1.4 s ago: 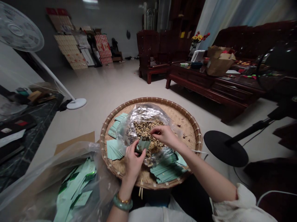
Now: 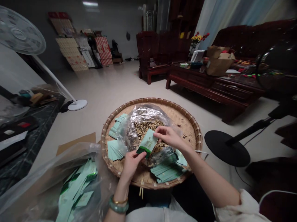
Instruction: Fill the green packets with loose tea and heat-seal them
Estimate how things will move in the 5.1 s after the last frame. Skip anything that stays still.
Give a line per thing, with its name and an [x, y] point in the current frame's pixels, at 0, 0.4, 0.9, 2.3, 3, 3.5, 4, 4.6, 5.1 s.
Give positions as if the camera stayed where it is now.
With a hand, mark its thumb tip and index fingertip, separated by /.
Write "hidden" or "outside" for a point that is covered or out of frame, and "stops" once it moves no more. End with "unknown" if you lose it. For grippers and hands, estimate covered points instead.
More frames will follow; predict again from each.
green tea packet: [148, 143] [153, 151] [152, 154] [150, 156] [151, 153] [142, 158] [148, 153] [155, 156] [148, 148]
black handheld heat sealer: [180, 147] [180, 147] [180, 147] [180, 147] [180, 147] [180, 147] [180, 147] [180, 147] [168, 138]
left hand: [147, 153]/[146, 155] [148, 151]/[149, 158] [155, 154]/[154, 153] [150, 158]/[152, 152] [147, 161]/[150, 148] [145, 159]/[143, 151] [150, 157]/[149, 152] [159, 164]/[156, 160] [155, 159]/[151, 156]
right hand: [153, 134]/[154, 136] [149, 135]/[157, 139] [147, 137]/[158, 142] [159, 157]/[156, 157] [157, 153]/[159, 154] [156, 140]/[153, 139] [150, 147]/[149, 135] [146, 141]/[156, 145] [163, 140]/[164, 131]

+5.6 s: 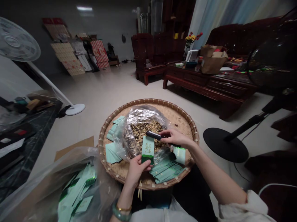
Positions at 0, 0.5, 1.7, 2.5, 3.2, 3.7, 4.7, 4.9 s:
green tea packet: [148, 149] [150, 152] [149, 152] [152, 156] [131, 146] [144, 150] [142, 152] [141, 152]
black handheld heat sealer: [162, 138] [159, 140] [160, 142] [167, 139] [163, 138] [163, 135] [158, 147] [158, 145]
left hand: [153, 161]/[150, 158] [154, 163]/[152, 159] [152, 162]/[149, 159] [154, 166]/[151, 162] [135, 155]/[133, 153] [148, 161]/[144, 158] [146, 158]/[142, 156] [144, 158]/[141, 157]
right hand: [161, 141]/[157, 137] [157, 143]/[155, 142] [158, 144]/[156, 142] [147, 141]/[153, 145] [164, 133]/[163, 138] [162, 139]/[161, 134] [156, 150]/[154, 138] [159, 150]/[155, 136]

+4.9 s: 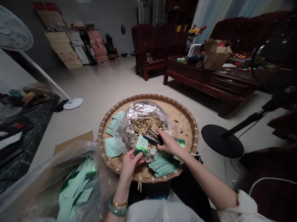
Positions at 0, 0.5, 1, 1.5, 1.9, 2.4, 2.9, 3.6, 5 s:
green tea packet: [141, 147] [76, 158] hidden hidden hidden hidden hidden hidden hidden
black handheld heat sealer: [158, 141] [164, 133] stops
left hand: [144, 153]/[141, 152] [101, 154]/[99, 152] [147, 156]/[146, 153] [147, 156]/[146, 153] [146, 156]/[145, 153] [148, 159]/[147, 155] [152, 161]/[153, 159] [151, 159]/[149, 152] [152, 158]/[154, 153]
right hand: [158, 145]/[155, 132] [155, 150]/[154, 152] [152, 164]/[151, 162] [155, 168]/[153, 162] [153, 170]/[153, 165] [154, 161]/[154, 163] [156, 157]/[156, 161] [156, 160]/[152, 157] [161, 151]/[155, 142]

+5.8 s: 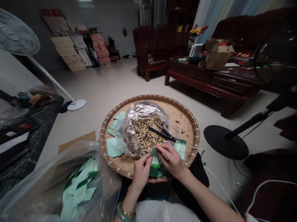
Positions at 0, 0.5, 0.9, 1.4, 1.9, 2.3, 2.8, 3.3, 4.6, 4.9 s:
green tea packet: [154, 162] [154, 162] [151, 154] [150, 152] [149, 155] [148, 155] [142, 152] [141, 151] [143, 138] [143, 139]
left hand: [152, 158]/[154, 154] [152, 158]/[155, 154] [149, 155]/[148, 151] [142, 152]/[146, 147] [146, 159]/[142, 146] [147, 158]/[148, 147] [144, 155]/[139, 146] [143, 154]/[138, 147] [146, 141]/[140, 132] [146, 141]/[140, 132]
right hand: [161, 153]/[155, 145] [160, 156]/[154, 148] [160, 149]/[157, 150] [154, 157]/[149, 153] [154, 150]/[149, 161] [149, 153]/[150, 158] [153, 147]/[148, 132] [148, 139]/[143, 136] [147, 131]/[141, 128] [148, 133]/[141, 130]

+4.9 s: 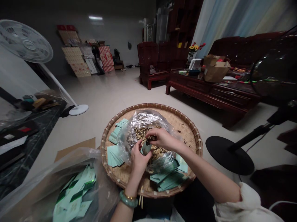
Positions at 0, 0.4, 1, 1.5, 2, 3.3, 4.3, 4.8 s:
right hand: [151, 142]/[144, 139] [152, 143]/[145, 139] [151, 140]/[143, 138] [157, 154]/[154, 152] [156, 147]/[154, 148] [153, 140]/[149, 138] [158, 151]/[156, 153] [151, 139]/[149, 137]

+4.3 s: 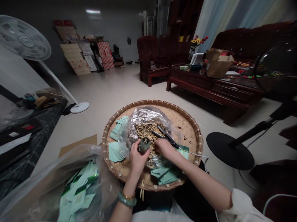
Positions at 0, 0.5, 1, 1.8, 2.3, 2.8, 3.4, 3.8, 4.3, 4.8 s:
green tea packet: [144, 146] [146, 145] [148, 142] [145, 142] [150, 146] [149, 149] [150, 153] [148, 153] [149, 152] [150, 151]
black handheld heat sealer: [168, 138] [168, 138] [168, 138] [168, 138] [168, 138] [168, 138] [168, 138] [166, 138] [164, 143] [165, 143]
left hand: [148, 148]/[141, 140] [150, 148]/[144, 139] [149, 151]/[145, 142] [145, 151]/[143, 152] [150, 153]/[149, 153] [154, 154]/[152, 154] [158, 158]/[155, 156] [156, 155]/[154, 154] [157, 155]/[155, 154] [154, 155]/[153, 155]
right hand: [158, 147]/[156, 149] [151, 135]/[149, 133] [153, 139]/[153, 141] [159, 133]/[160, 135] [151, 134]/[156, 140] [148, 141]/[157, 145] [147, 144]/[154, 148] [161, 139]/[162, 130] [162, 145]/[158, 138] [160, 143]/[157, 140]

